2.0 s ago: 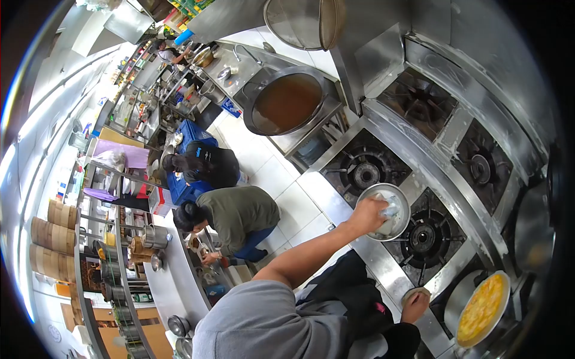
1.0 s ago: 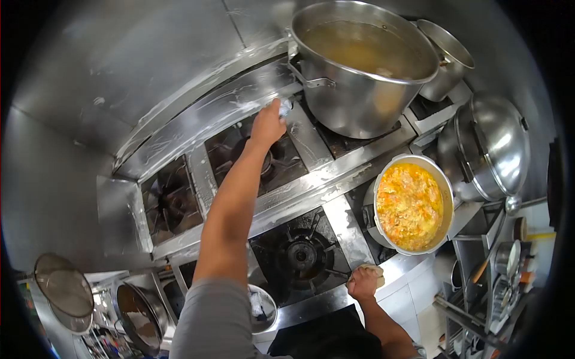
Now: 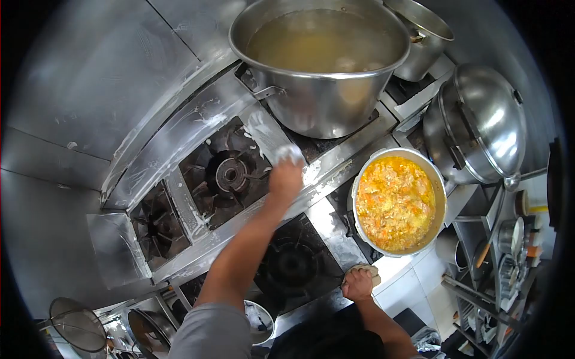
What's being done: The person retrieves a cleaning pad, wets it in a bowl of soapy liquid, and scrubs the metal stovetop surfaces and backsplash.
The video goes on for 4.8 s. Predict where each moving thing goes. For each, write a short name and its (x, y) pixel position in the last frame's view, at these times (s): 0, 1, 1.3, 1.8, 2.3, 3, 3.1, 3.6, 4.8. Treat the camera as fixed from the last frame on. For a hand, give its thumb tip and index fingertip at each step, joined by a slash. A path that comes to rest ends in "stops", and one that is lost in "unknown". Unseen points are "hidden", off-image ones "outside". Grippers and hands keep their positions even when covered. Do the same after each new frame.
soapy cleaning pad: (289, 155) (272, 146) (262, 136) (253, 121) (262, 129) (255, 119) (260, 125) (245, 103) (253, 118)
left hand: (288, 162)/(289, 155) (281, 166)/(283, 156) (277, 153)/(278, 148) (263, 129)/(261, 129) (265, 133)/(265, 125) (258, 128)/(262, 121) (259, 130)/(263, 124) (253, 113)/(252, 112) (261, 122)/(259, 123)

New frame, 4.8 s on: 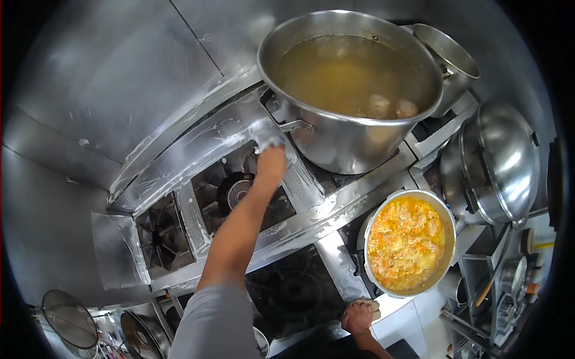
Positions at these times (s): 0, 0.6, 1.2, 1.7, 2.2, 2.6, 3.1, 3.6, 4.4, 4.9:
soapy cleaning pad: (272, 143) (269, 127) (261, 129) (266, 122) (275, 143) (288, 158) (279, 139) (301, 179) (286, 170) (262, 124)
left hand: (280, 149)/(278, 149) (270, 143)/(275, 137) (264, 141)/(266, 137) (265, 139)/(273, 129) (278, 148)/(280, 145) (293, 162)/(292, 160) (284, 155)/(287, 148) (308, 191)/(309, 183) (298, 188)/(298, 177) (257, 137)/(260, 128)

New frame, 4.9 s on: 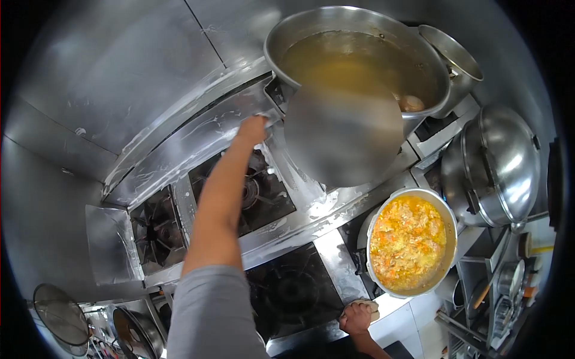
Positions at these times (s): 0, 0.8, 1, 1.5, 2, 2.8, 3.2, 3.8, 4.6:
soapy cleaning pad: (263, 118) (183, 166) (221, 138) (261, 121) (178, 186) (199, 230) (203, 254) (291, 224) (183, 273)
left hand: (258, 131)/(261, 123) (183, 175)/(191, 163) (215, 152)/(221, 141) (249, 137)/(255, 124) (181, 203)/(185, 191) (200, 244)/(202, 231) (208, 266)/(208, 252) (297, 247)/(299, 228) (192, 288)/(190, 271)

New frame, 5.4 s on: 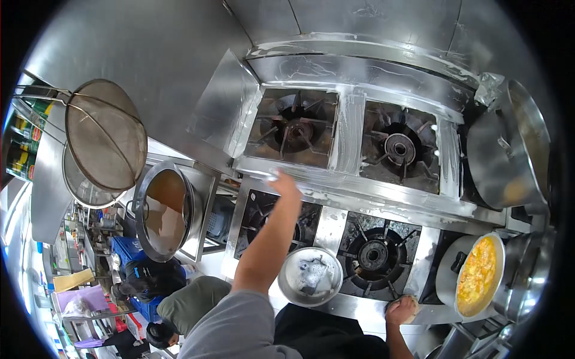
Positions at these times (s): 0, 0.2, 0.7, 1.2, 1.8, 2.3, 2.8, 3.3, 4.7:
soapy cleaning pad: (275, 175) (250, 172) (388, 207) (418, 213) (439, 207) (444, 215) (439, 215) (444, 215) (319, 218)
left hand: (274, 169)/(271, 173) (254, 163)/(261, 165) (388, 196)/(385, 193) (414, 203)/(412, 201) (429, 223)/(444, 209) (432, 227)/(436, 223) (428, 227)/(431, 223) (430, 226)/(433, 224) (316, 224)/(326, 210)

